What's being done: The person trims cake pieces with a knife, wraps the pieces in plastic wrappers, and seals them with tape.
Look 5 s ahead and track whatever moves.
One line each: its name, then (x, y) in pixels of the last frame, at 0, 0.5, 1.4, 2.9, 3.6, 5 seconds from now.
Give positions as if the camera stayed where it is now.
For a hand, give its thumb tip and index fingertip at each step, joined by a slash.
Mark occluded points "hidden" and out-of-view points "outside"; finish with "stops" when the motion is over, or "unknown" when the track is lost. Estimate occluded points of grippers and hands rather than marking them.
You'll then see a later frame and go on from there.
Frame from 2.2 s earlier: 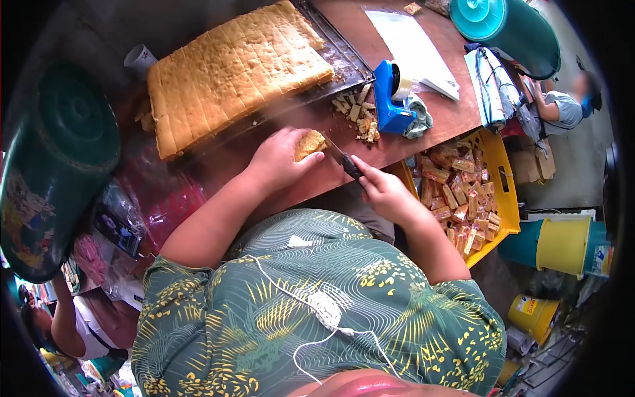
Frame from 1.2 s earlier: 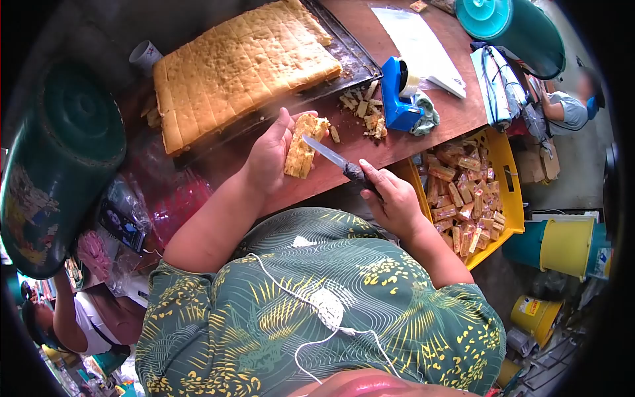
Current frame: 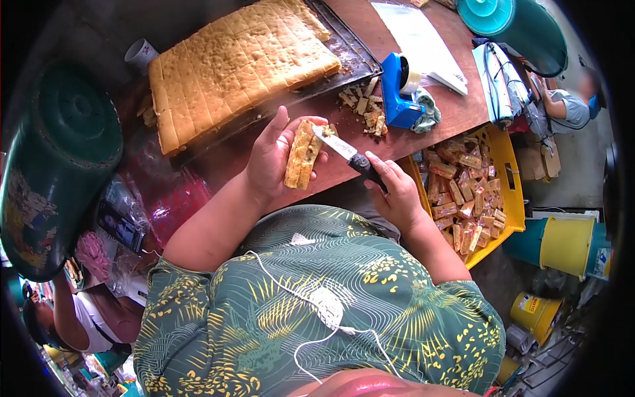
cake slice with a ragged end: (303, 155) (305, 156) (309, 146) (308, 142) (299, 138) (296, 148)
black-handled knife: (354, 158) (358, 151) (344, 153) (346, 154) (347, 180) (349, 164)
left hand: (275, 106)/(323, 120) (278, 107)/(323, 122) (285, 113)/(313, 114) (288, 118)/(307, 112) (266, 104)/(294, 104) (262, 108)/(300, 112)
right hand: (367, 182)/(367, 153) (371, 177)/(370, 151) (361, 182)/(358, 155) (365, 182)/(360, 159) (372, 202)/(366, 175) (374, 189)/(368, 161)

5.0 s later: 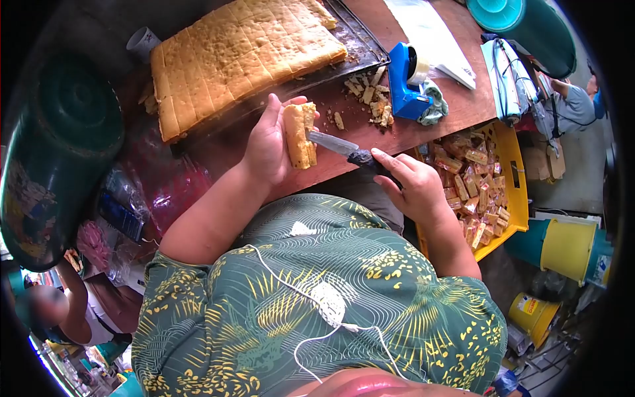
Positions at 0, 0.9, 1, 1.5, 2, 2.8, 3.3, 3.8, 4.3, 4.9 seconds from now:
cake slice with a ragged end: (301, 136) (260, 145) (265, 143) (276, 151) (244, 167) (325, 89) (346, 40) stops
black-handled knife: (355, 154) (436, 109) (443, 105) stops
grey-green cloth: (434, 104) (434, 104) (434, 104) (434, 104) (434, 104) (434, 104) (434, 104) (445, 78) (354, 160) (374, 159)
left hand: (266, 95)/(305, 99) (217, 112)/(249, 110) (217, 114)/(250, 108) (239, 134)/(235, 118) (176, 167)/(160, 159) (129, 171)/(141, 157) (128, 183)/(137, 161) (160, 154)/(181, 122) (363, 134)/(377, 106) (352, 166)/(337, 94)
right hand: (380, 180)/(375, 151) (427, 86)/(430, 74) (373, 98)/(366, 80) (283, 139)/(258, 144) (243, 173)/(234, 160) (322, 99)/(326, 75) (414, 35)/(417, 28) (456, 74)/(455, 69) (341, 167)/(372, 106) (417, 102)/(386, 76)

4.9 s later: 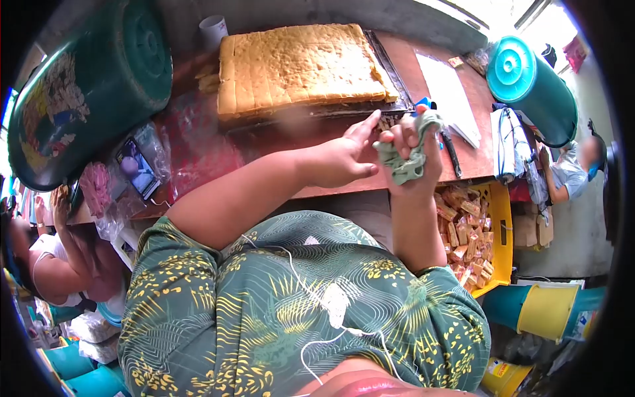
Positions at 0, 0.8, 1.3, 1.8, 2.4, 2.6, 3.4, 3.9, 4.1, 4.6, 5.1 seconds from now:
cake slice with a ragged end: (387, 84) (387, 84) (387, 84) (387, 84) (387, 84) (387, 84) (386, 80) (359, 141) (370, 138) stops
grey-green cloth: (409, 152) (352, 175) (396, 171) (442, 164) stops
clear plastic wrapper: hidden hidden hidden hidden hidden hidden hidden hidden hidden (200, 135) (303, 143)
left hand: (382, 170)/(378, 119) (345, 181)/(348, 123) (330, 173)/(347, 137) (159, 130)/(176, 129) (207, 147)/(191, 129) (209, 144)/(194, 130) (205, 146)/(196, 140) (201, 137)/(196, 128) (199, 139)/(198, 137) (197, 137)/(194, 132) (310, 171)/(310, 161)
right hand: (437, 128)/(421, 107) (368, 184)/(371, 149) (442, 138)/(417, 138) (453, 146)/(455, 139) (463, 135)/(468, 136) (448, 116)/(446, 125) (389, 86)/(393, 66) (365, 145)/(365, 120) (373, 144)/(372, 124) stops

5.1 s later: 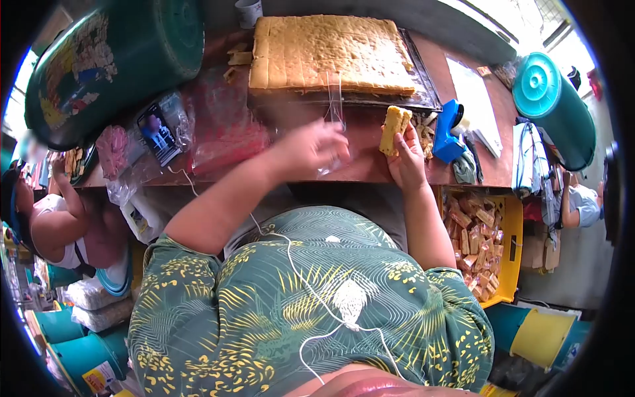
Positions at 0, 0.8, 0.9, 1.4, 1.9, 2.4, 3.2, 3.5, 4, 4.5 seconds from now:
cake slice with a ragged end: (395, 130) (382, 139) (376, 139) (379, 136) (377, 135) (373, 139) (362, 151) (372, 142) (342, 129) (335, 136)
clear plastic wrapper: (333, 124) (331, 151) (334, 151) (347, 148) (346, 148) (345, 147) (326, 151) (331, 152) (324, 131) (329, 129)
left hand: (337, 152)/(338, 143) (308, 152)/(305, 144) (313, 149)/(311, 142) (362, 162)/(358, 144) (383, 141)/(378, 131) (348, 111)/(339, 109) (315, 154)/(329, 144) (322, 146)/(343, 129) (315, 157)/(315, 109) (314, 159)/(319, 109)
right hand: (397, 136)/(398, 117) (392, 144)/(382, 125) (387, 143)/(376, 126) (389, 137)/(376, 127) (383, 139)/(378, 123) (380, 142)/(376, 126) (360, 157)/(368, 133) (361, 155)/(383, 120) (344, 148)/(351, 109) (340, 146)/(337, 110)

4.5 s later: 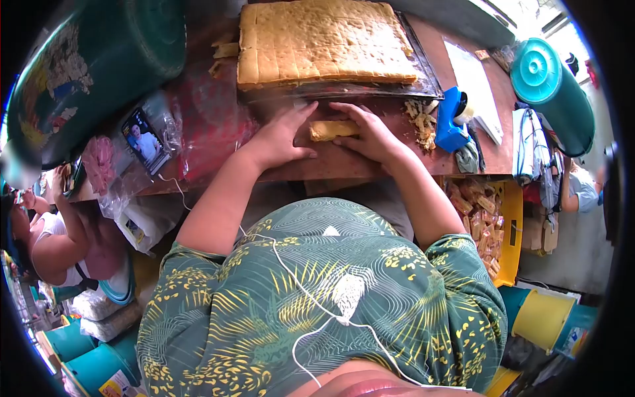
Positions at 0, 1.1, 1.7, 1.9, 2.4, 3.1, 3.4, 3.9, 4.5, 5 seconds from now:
cake slice with a ragged end: (334, 130) hidden (334, 140) (333, 139) (335, 141) (337, 138) (344, 133) (343, 149) (343, 150) (339, 141)
clear plastic wrapper: (328, 124) (345, 131) (336, 136) (334, 134) (336, 140) (340, 137) (347, 132) (347, 148) (345, 150) (341, 140)
left hand: (313, 156)/(316, 102) (329, 132)/(342, 95) (304, 131)/(310, 126) (311, 131)/(312, 124) (302, 140)/(297, 135) (323, 147)/(316, 130) (332, 134)/(337, 118) (344, 171)/(346, 123) (345, 172)/(345, 127) (331, 156)/(343, 127)
right hand: (340, 140)/(335, 103) (345, 140)/(351, 130) (359, 133)/(358, 134) (354, 139)/(353, 130) (366, 142)/(368, 136) (351, 168)/(360, 141) (363, 154)/(364, 129) (423, 137)/(431, 124) (460, 143)/(462, 153) (338, 175)/(342, 159)

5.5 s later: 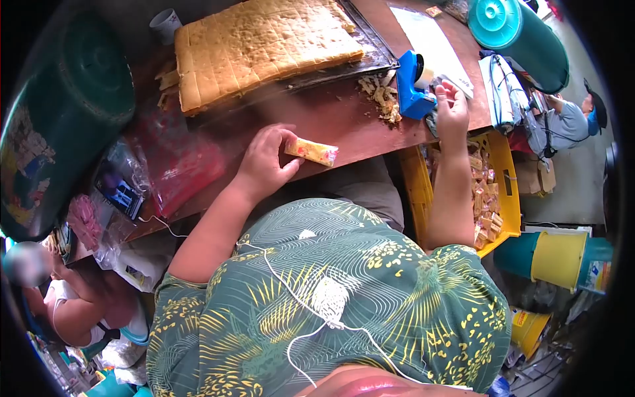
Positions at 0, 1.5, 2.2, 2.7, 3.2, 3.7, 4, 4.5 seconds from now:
cake slice with a ragged end: (312, 152) (337, 161) hidden hidden hidden hidden hidden hidden
clear plastic wrapper: (312, 152) (337, 161) hidden hidden hidden hidden hidden hidden
golden cake slice: hidden hidden hidden hidden (352, 46) (355, 43) (357, 38) (371, 24)
left hand: (296, 159)/(291, 139) (309, 167)/(305, 145) (406, 340)/(429, 320) (379, 346)/(406, 328) (188, 142)/(173, 143) (187, 144)/(175, 150) (186, 145)/(173, 152) (177, 143)/(172, 146)
right hand: (432, 87)/(432, 86) (352, 179)/(354, 161) (434, 157)/(444, 141) (461, 160)/(471, 156) (401, 71)/(406, 53) (359, 59)/(352, 31) (375, 48)/(368, 22) (375, 29)/(374, 27)

